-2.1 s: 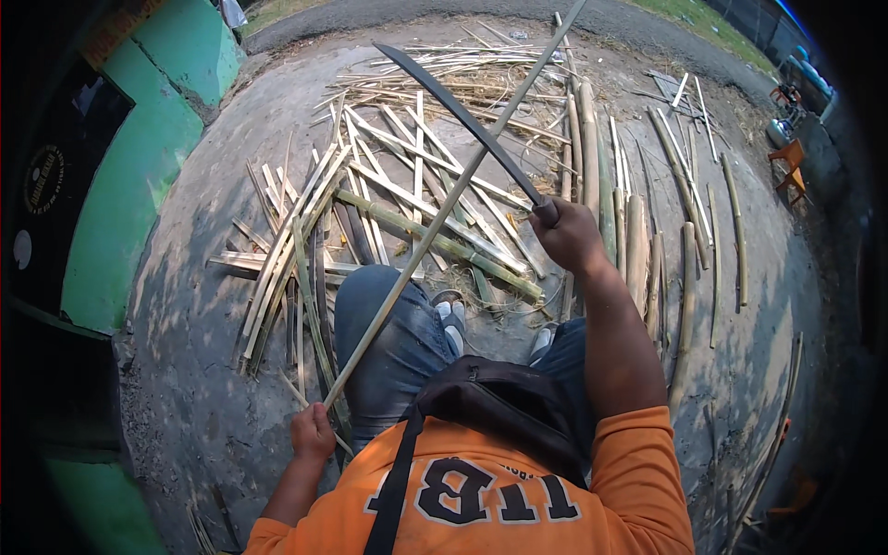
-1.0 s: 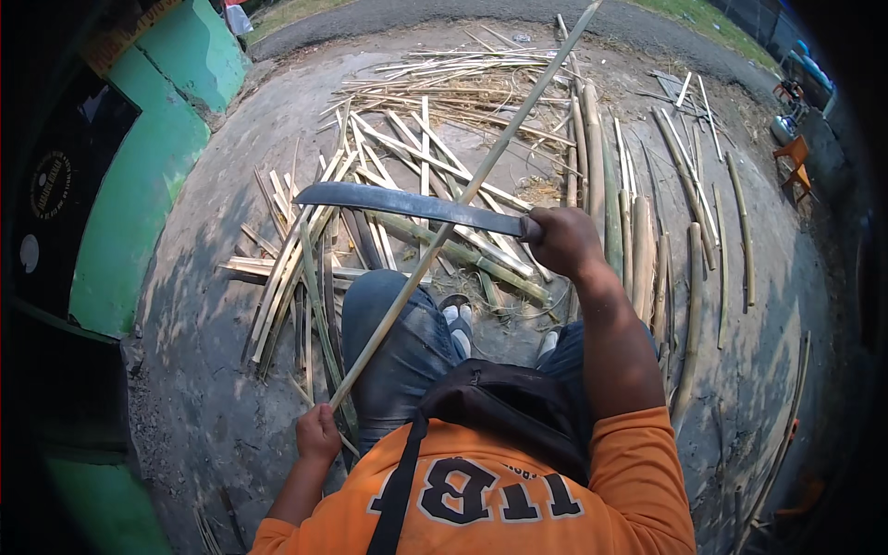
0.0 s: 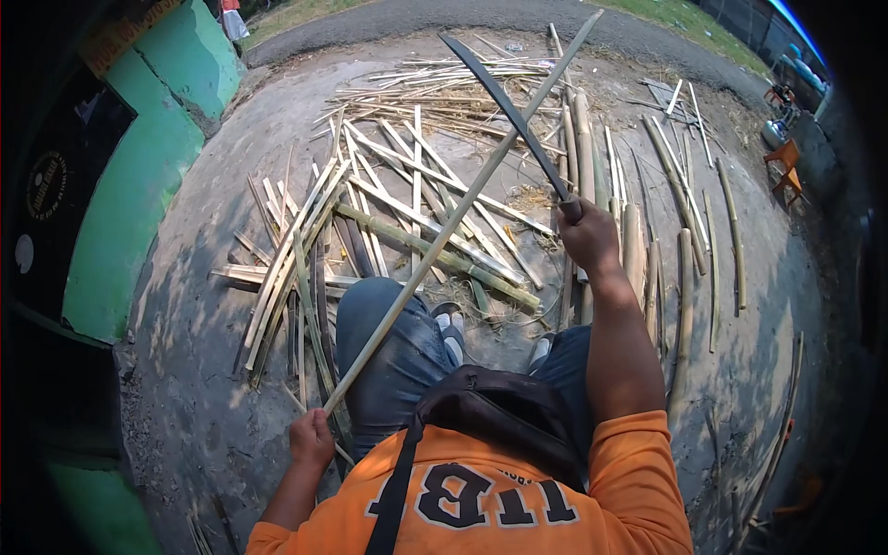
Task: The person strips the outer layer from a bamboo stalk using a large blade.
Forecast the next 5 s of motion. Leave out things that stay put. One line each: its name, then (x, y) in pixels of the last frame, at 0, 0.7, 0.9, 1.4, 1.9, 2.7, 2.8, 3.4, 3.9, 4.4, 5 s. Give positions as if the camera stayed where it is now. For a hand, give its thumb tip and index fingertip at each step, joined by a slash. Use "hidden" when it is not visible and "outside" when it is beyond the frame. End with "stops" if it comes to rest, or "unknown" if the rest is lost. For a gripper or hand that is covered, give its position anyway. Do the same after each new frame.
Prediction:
machete: (516, 119) (528, 120) (488, 134) (458, 155) (401, 228) (406, 211) (422, 196) (402, 233) (437, 153) (477, 142) (436, 167)
long bamboo strip: (457, 214) (457, 216) (455, 209) (452, 209) (445, 206) (446, 205) (448, 205) (443, 205) (439, 201) (447, 203) (434, 204)
right hand: (562, 205)/(568, 209) (561, 204)/(567, 208) (544, 209)/(551, 215) (539, 216)/(545, 219) (516, 239)/(523, 238) (521, 230)/(531, 234) (531, 220)/(538, 222) (516, 238)/(524, 239) (519, 226)/(527, 230) (536, 217)/(540, 221) (526, 223)/(531, 227)

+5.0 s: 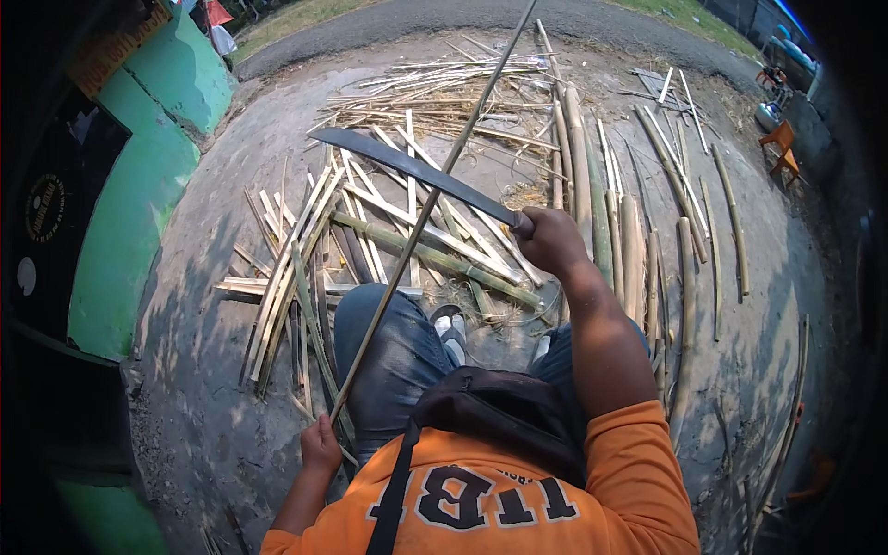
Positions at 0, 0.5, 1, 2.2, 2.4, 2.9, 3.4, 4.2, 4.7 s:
machete: (425, 172) (389, 250) (391, 215) (441, 160) (389, 240) (443, 152) (410, 203) (393, 246) (474, 131)
right hand: (518, 223)/(523, 226) (502, 244)/(512, 245) (500, 244)/(508, 246) (524, 219)/(528, 227) (500, 245)/(506, 247) (518, 227)/(523, 228) (515, 232)/(521, 233) (509, 249)/(513, 248) (527, 222)/(533, 221)

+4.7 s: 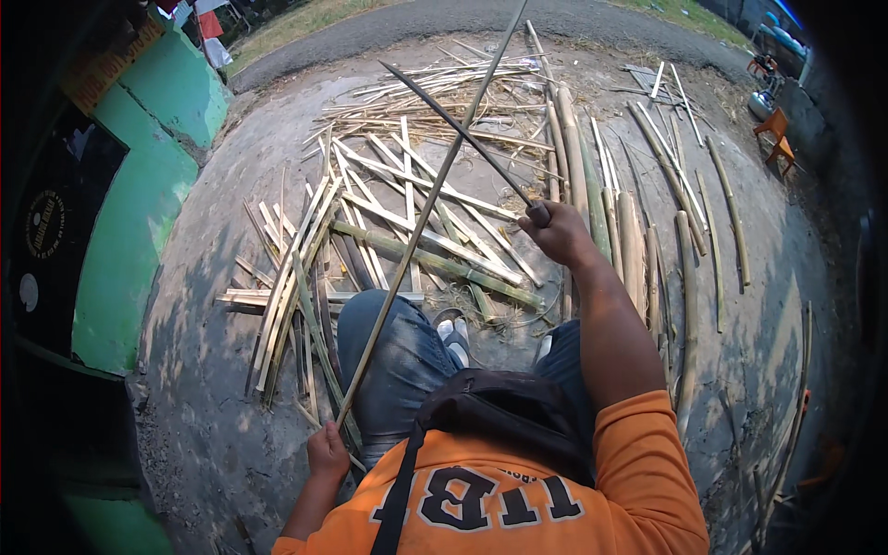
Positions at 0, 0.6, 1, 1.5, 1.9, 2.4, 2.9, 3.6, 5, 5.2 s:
machete: (465, 135) (436, 162) (387, 263) (392, 204) (394, 250) (406, 203) (402, 198) (411, 180) (392, 226) (409, 220)
long bamboo strip: (426, 211) (418, 214) (413, 217) (403, 219) (415, 217) (408, 218) (411, 216) (407, 217) (404, 213) (419, 211)
right hand: (521, 223)/(527, 221) (514, 226)/(520, 229) (503, 259)/(501, 254) (501, 245)/(499, 242) (501, 253)/(507, 251) (505, 234)/(510, 239) (499, 236)/(506, 240) (505, 230)/(508, 231) (500, 242)/(503, 244) (512, 232)/(518, 238)

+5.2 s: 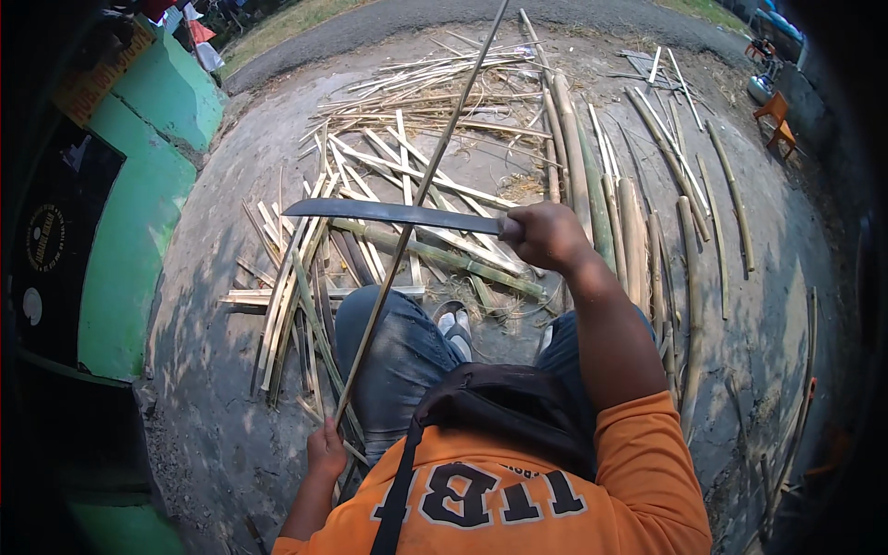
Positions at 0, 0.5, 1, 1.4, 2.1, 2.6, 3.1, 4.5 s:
machete: (404, 214) (394, 216) (381, 273) (398, 201) (373, 256) (463, 120) (409, 185) (401, 224)
long bamboo strip: (416, 204) (423, 207) (426, 202) (431, 195) (441, 203) stops
right hand: (510, 223)/(516, 228) (499, 233)/(503, 232) (497, 258)/(495, 250) (497, 235)/(502, 235) (484, 252)/(492, 252) (515, 208)/(523, 206) (514, 216)/(518, 216) (505, 227)/(510, 227)

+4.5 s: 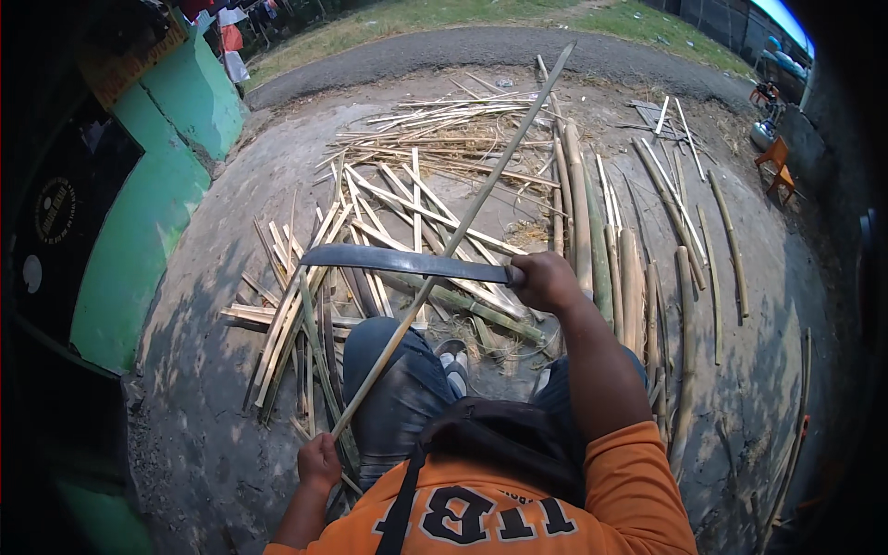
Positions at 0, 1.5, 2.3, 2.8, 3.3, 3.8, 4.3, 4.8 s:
machete: (413, 262) (397, 281) (421, 261) (409, 280) (527, 149) (441, 222) (471, 175) (561, 142)
long bamboo strip: (454, 241) (459, 258) (464, 257) (466, 261) (470, 252) (465, 246) (457, 234) (464, 236)
right hand: (511, 273)/(515, 272) (503, 293)/(509, 293) (521, 283)/(529, 275) (512, 278)/(521, 277) (547, 242)/(557, 242) (540, 248)/(550, 249) (540, 245)/(551, 245) (577, 227)/(587, 229)

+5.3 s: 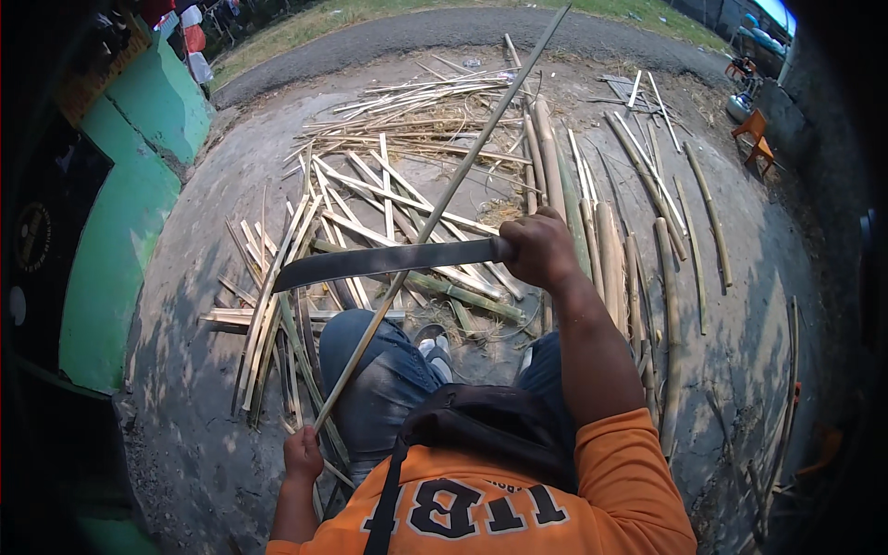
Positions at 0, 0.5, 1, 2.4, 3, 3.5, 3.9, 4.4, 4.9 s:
machete: (394, 258) (533, 117) (446, 174) (371, 282) (393, 204) (461, 151) (378, 243) (456, 155) (378, 280)
long bamboo strip: (434, 216) (444, 221) (442, 221) (420, 221) (417, 222) (421, 217) (413, 219) stops
right hand: (509, 237)/(517, 239) (558, 201)/(565, 200) (540, 209)/(549, 212) (484, 257)/(491, 259) (489, 245)/(500, 245) (514, 228)/(523, 226) (486, 262)/(489, 260) (509, 238)/(520, 237) (487, 266)/(493, 265)

